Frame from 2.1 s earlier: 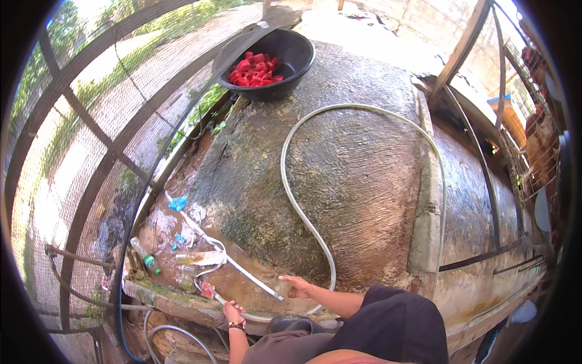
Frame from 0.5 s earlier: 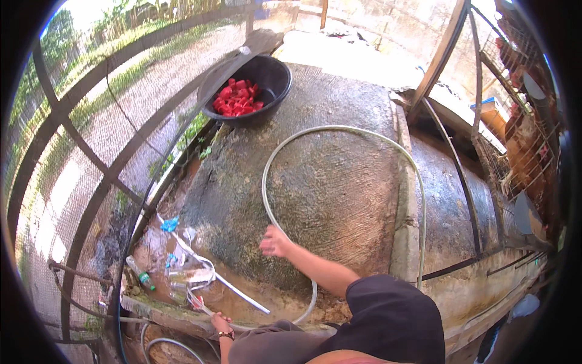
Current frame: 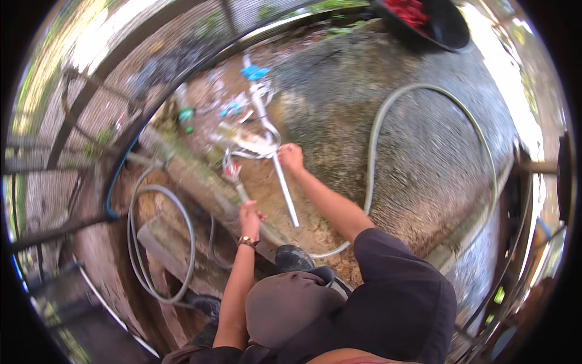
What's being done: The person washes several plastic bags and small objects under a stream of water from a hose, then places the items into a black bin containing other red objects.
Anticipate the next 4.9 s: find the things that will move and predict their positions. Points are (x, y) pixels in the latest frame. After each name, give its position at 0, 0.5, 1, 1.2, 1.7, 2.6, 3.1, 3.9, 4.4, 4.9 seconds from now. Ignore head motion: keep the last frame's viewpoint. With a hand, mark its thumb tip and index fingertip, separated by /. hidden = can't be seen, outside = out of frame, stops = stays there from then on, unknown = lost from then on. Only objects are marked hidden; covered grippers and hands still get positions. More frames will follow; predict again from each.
pale garden hose: (387, 102) (358, 116) (382, 103) (403, 76) (419, 82) (421, 84) (376, 118) (365, 110) (415, 86) (399, 101)
dirty clear plastic cup: hidden (229, 131) (282, 199) (316, 221) (454, 172) hidden hidden hidden hidden hidden
dirty clear plastic cup: (218, 150) (218, 150) hidden hidden hidden hidden hidden (246, 165) (510, 125) hidden
left hand: (249, 204)/(254, 203) (251, 210)/(259, 211) (250, 211)/(255, 208) (243, 204)/(246, 203) (241, 195)/(246, 199) (243, 194)/(249, 198) (247, 203)/(253, 203) (266, 208)/(271, 209) (255, 195)/(259, 200) (288, 196)/(288, 206)
right hand: (279, 150)/(278, 151) (227, 151)/(220, 134) (278, 193)/(280, 190) (321, 210)/(318, 211) (461, 164)/(458, 165) (407, 148)/(393, 145) (261, 163)/(259, 167) (256, 151)/(246, 159) (493, 168)/(481, 142) (286, 154)/(281, 152)

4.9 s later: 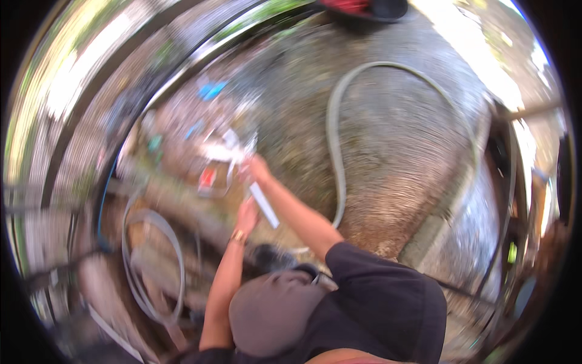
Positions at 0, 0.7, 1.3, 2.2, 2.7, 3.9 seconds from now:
pale garden hose: (340, 87) (318, 116) (311, 110) (312, 114) (314, 113) (309, 123)
flat white plastic wrapper: (221, 153) (221, 153) (252, 198) hidden hidden hidden
long white plastic strip: (256, 191) (256, 191) (256, 191) (209, 160) (211, 168) (211, 109)
left hand: (253, 198)/(255, 208) (250, 207)/(248, 210) (240, 216)/(239, 220) (241, 221)/(238, 225) (243, 217)/(241, 222) (253, 212)/(250, 210)
right hand: (245, 160)/(241, 160) (251, 165)/(254, 164) (282, 191)/(282, 192) (226, 166)/(238, 155) (231, 170)/(232, 167) (331, 93)/(338, 86)

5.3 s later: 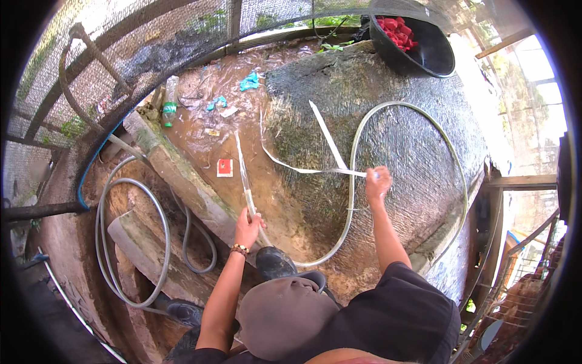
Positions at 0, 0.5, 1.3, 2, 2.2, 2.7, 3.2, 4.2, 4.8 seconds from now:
pale garden hose: (364, 122) (386, 110) (376, 110) (355, 143) (357, 147) (360, 140) (360, 139) (361, 134) (363, 133)
long white plastic strip: (338, 170) (296, 185) hidden hidden hidden hidden hidden hidden hidden
left hand: (259, 215)/(257, 211) (254, 216)/(250, 211) (258, 207)/(256, 206) (276, 230)/(271, 219) (278, 225)/(273, 218) (234, 214)/(234, 207) (201, 210)/(201, 204) (208, 214)/(208, 209) (221, 205)/(221, 200)
right hand: (372, 169)/(372, 173) (280, 192)/(288, 196) (384, 148)/(385, 149) (260, 201)/(257, 211) (284, 191)/(280, 194) (258, 217)/(262, 227) (249, 211)/(255, 217) (244, 194)/(247, 208) (234, 163)/(235, 172)

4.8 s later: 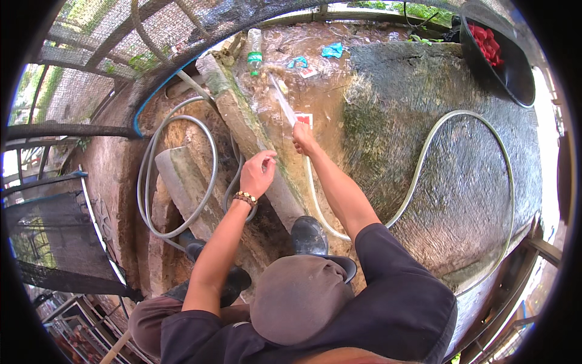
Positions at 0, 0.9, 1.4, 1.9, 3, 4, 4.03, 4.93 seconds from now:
pale garden hose: (432, 133) (433, 134) (437, 134) (444, 128) (435, 106) (441, 115) (442, 117) (439, 121)
grey plastic piece: hidden hidden hidden hidden hidden (296, 95) (302, 97) (320, 117)
left hand: (273, 161)/(274, 156) (198, 154)/(200, 144) (212, 133)/(212, 125) (237, 115)/(243, 104) (266, 75)/(267, 66) (290, 84)/(292, 89) (293, 86)/(293, 89) (313, 129)/(319, 122)
right hand: (297, 125)/(296, 134) (306, 97)/(305, 105) (314, 85)/(317, 90) (350, 72)/(351, 78) (291, 80)/(291, 93) (308, 108)/(306, 114) (308, 108)/(306, 113) (329, 137)/(328, 144)

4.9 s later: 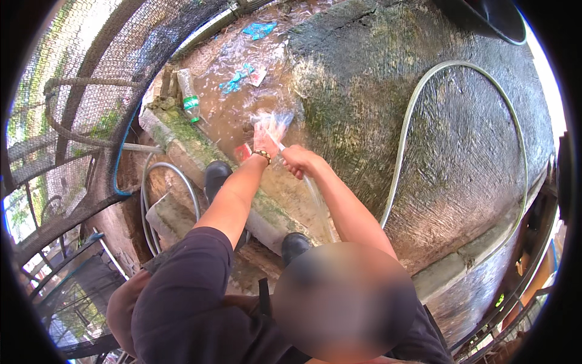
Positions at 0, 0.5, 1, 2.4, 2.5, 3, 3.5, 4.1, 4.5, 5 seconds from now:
pale garden hose: (416, 94) (419, 95) (415, 98) (414, 98) (412, 99) (395, 83) (397, 86) (407, 92) (412, 94) (414, 100)
grey plastic piece: (282, 121) (280, 122) (271, 115) hidden hidden hidden hidden hidden hidden hidden
clear plastic cup: hidden hidden hidden hidden hidden hidden hidden (248, 99) (254, 90) (274, 121)
left hand: (278, 137)/(283, 127) (276, 132)/(267, 128) (273, 119)/(269, 115) (274, 110)/(268, 103) (264, 110)/(256, 101) (219, 79)/(207, 70) (239, 110)/(238, 99) (244, 91)/(246, 90) (234, 87)/(254, 86) (274, 140)/(271, 101)
right hand: (286, 153)/(288, 161) (299, 155)/(300, 163) (300, 153)/(298, 162) (295, 162)/(295, 179) (288, 162)/(291, 178) (266, 140)/(269, 153) (266, 134)/(268, 147) (272, 139)/(273, 153) (267, 142)/(268, 156) (303, 145)/(312, 162)

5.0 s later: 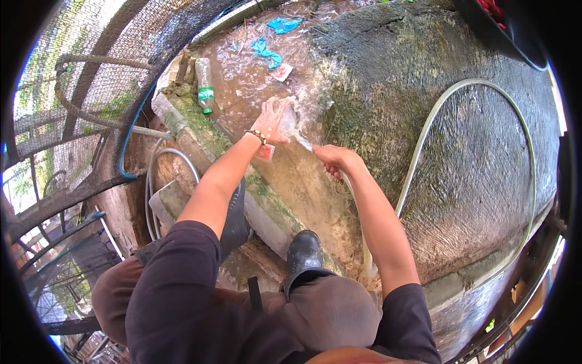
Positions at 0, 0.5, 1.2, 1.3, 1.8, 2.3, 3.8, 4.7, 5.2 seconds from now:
pale garden hose: (433, 112) (433, 110) (435, 113) (433, 112) (436, 107) (455, 91) (426, 82) (433, 83) (463, 104)
clear plastic cup: (287, 118) (290, 120) (283, 122) (284, 125) (289, 133) (456, 21) hidden hidden hidden
crumpled blue plastic bag: (284, 25) (284, 25) (284, 25) (284, 25) (284, 25) (284, 25) (281, 25) (287, 77) (300, 107)
left hand: (285, 138)/(285, 97) (273, 119)/(274, 118) (279, 138)/(295, 118) (279, 142)/(296, 124) (287, 128)/(286, 117) outside (270, 37)/(272, 38) (284, 79)/(286, 72) (287, 104)/(292, 97)
right hand: (315, 147)/(323, 165) (298, 145)/(304, 160) (298, 154)/(305, 170) (300, 159)/(308, 174) (297, 154)/(301, 172) (285, 194)/(286, 180) (304, 134)/(301, 128) (303, 143)/(298, 135) (326, 154)/(321, 140)

